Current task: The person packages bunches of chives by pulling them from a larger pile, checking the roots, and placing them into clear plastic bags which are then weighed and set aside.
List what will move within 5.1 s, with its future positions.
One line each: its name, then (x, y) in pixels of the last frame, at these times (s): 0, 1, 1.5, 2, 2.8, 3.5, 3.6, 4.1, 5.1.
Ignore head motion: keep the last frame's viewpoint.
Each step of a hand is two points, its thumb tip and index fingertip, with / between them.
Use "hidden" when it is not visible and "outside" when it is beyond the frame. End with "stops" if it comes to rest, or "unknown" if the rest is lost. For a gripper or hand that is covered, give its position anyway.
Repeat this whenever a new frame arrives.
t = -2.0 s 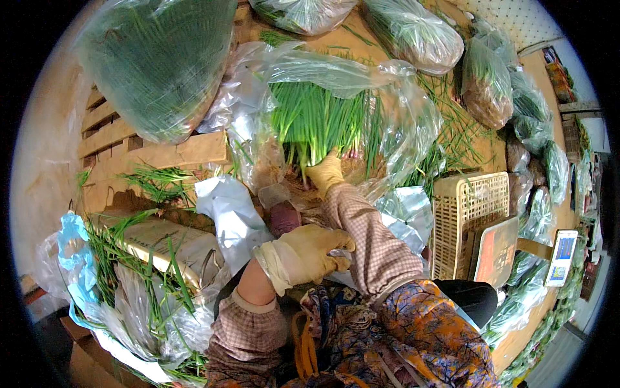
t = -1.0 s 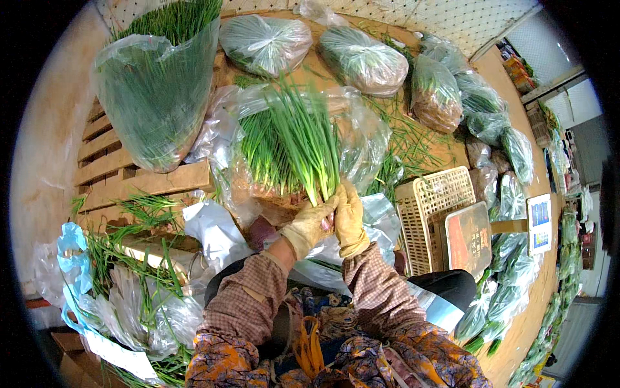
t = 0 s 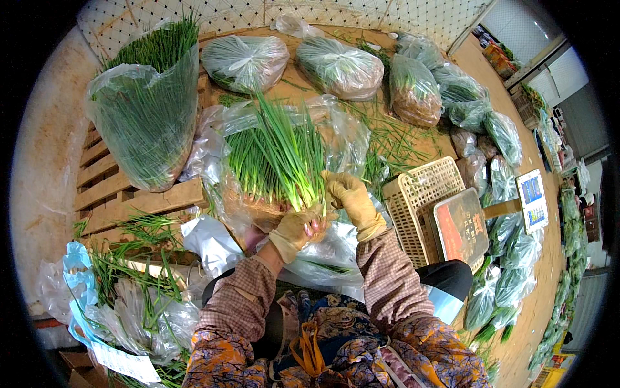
clear plastic bag: (327, 260) (328, 259) (324, 253) (319, 258) (326, 255) (317, 249) (321, 248) (303, 237) (273, 234)
bunch of chives: (291, 163) (292, 163) (313, 147) (354, 161) (347, 154) (365, 164) (367, 164) (357, 160) hidden
left hand: (311, 202)/(320, 204) (312, 205)/(310, 218) (312, 211)/(312, 198) (326, 214)/(332, 208) (324, 212)/(325, 206) (333, 216)/(320, 187) (329, 212)/(312, 177) (275, 201)/(280, 196) (290, 242)/(281, 236)
right hand: (327, 185)/(324, 185) (316, 195)/(318, 195) (317, 193)/(321, 184) (331, 198)/(315, 192) (331, 180)/(336, 187) (345, 187)/(339, 180) (351, 182)/(345, 177) (313, 213)/(312, 196) (256, 199)/(284, 185)

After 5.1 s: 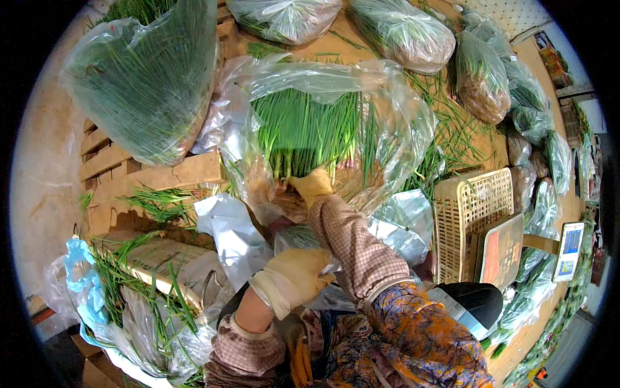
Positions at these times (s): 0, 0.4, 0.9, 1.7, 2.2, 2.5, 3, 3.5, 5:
clear plastic bag: (315, 262) (324, 266) (345, 247) (333, 261) (339, 265) (335, 255) (330, 262) (350, 278) (358, 272)
bunch of chives: hidden (326, 129) (352, 148) (332, 258) hidden hidden hidden hidden hidden
bunch of chives: hidden hidden hidden hidden (325, 129) (328, 135) (348, 140) (347, 163) (382, 167)
left hand: (336, 279)/(324, 265) (333, 270)/(324, 257) (304, 197)/(319, 185) (231, 212)/(237, 201) (305, 237)/(311, 238) (306, 211)/(311, 193) (362, 215)/(364, 208) (365, 221)/(368, 221) (380, 243)/(362, 238)
right hand: (290, 181)/(326, 166) (309, 176)/(329, 165) (364, 180)/(351, 181) (359, 275)/(358, 254) (311, 177)/(333, 164) (326, 181)/(334, 173) (365, 212)/(362, 199) (367, 218)/(370, 204) (376, 210)/(377, 194)

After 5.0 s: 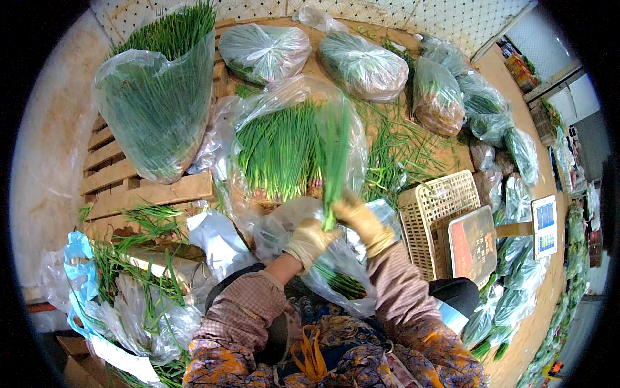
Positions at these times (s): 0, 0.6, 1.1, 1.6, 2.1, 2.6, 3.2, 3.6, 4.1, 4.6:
clear plastic bag: (325, 260) (296, 257) (302, 248) (273, 224) (293, 235) (309, 255) (312, 267) (320, 269) (321, 269) (332, 272)
bunch of chives: (334, 170) (282, 214) (306, 253) hidden hidden hidden hidden hidden hidden hidden
bunch of chives: hidden hidden (310, 153) (302, 152) (326, 162) (339, 165) (317, 170) (326, 158) (328, 158) (325, 174)
left hand: (340, 231)/(326, 231) (249, 191)/(258, 185) (271, 233)/(268, 237) (270, 251)/(273, 239) (273, 229)/(256, 235) (306, 203)/(303, 196) (349, 231)/(346, 221) (348, 231)/(342, 213) (343, 225)/(339, 216) (345, 232)/(346, 228)
right hand: (332, 203)/(334, 193) (305, 245)/(297, 224) (314, 197)/(323, 186) (292, 194)/(317, 187) (337, 190)/(325, 196) (349, 208)/(325, 201) (343, 207)/(335, 202) (326, 193)/(324, 176) (314, 194)/(326, 185) (405, 170)/(399, 167)

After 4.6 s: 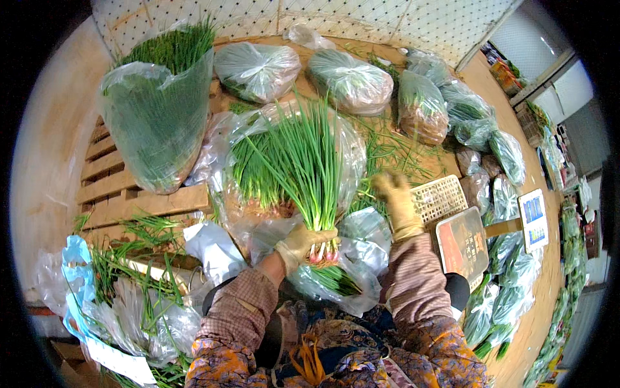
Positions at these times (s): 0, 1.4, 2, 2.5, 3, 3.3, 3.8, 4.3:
clear plastic bag: (325, 272) (334, 275) (332, 275) (327, 275) (321, 268) (294, 257) (297, 239) (278, 213)
bunch of chives: (314, 179) (326, 187) (324, 185) (312, 183) (376, 172) (364, 173) (301, 260) hidden
left hand: (335, 233)/(336, 231) (333, 245)/(338, 241) (331, 244)/(337, 238) (333, 234)/(332, 240) (310, 219)/(302, 199) (243, 198)/(258, 184) (237, 209)/(241, 198) (269, 258)/(282, 242)
right hand: (387, 173)/(382, 171) (337, 183)/(339, 192) (339, 175)/(340, 183) (420, 167)/(411, 161) (351, 209)/(342, 205) (323, 241)/(320, 217) (331, 285)/(331, 273) (286, 204)/(297, 195)

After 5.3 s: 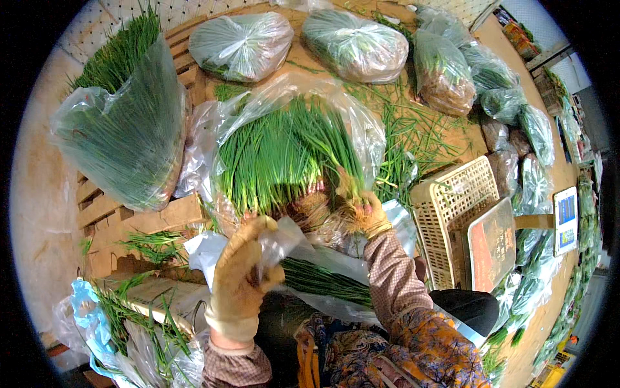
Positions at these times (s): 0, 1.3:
clear plastic bag: (315, 272) (338, 299)
bunch of chives: (337, 155) (346, 285)
left hand: (251, 249)/(257, 223) (197, 223)/(205, 204)
right hand: (366, 191)/(355, 189) (416, 304)/(415, 291)

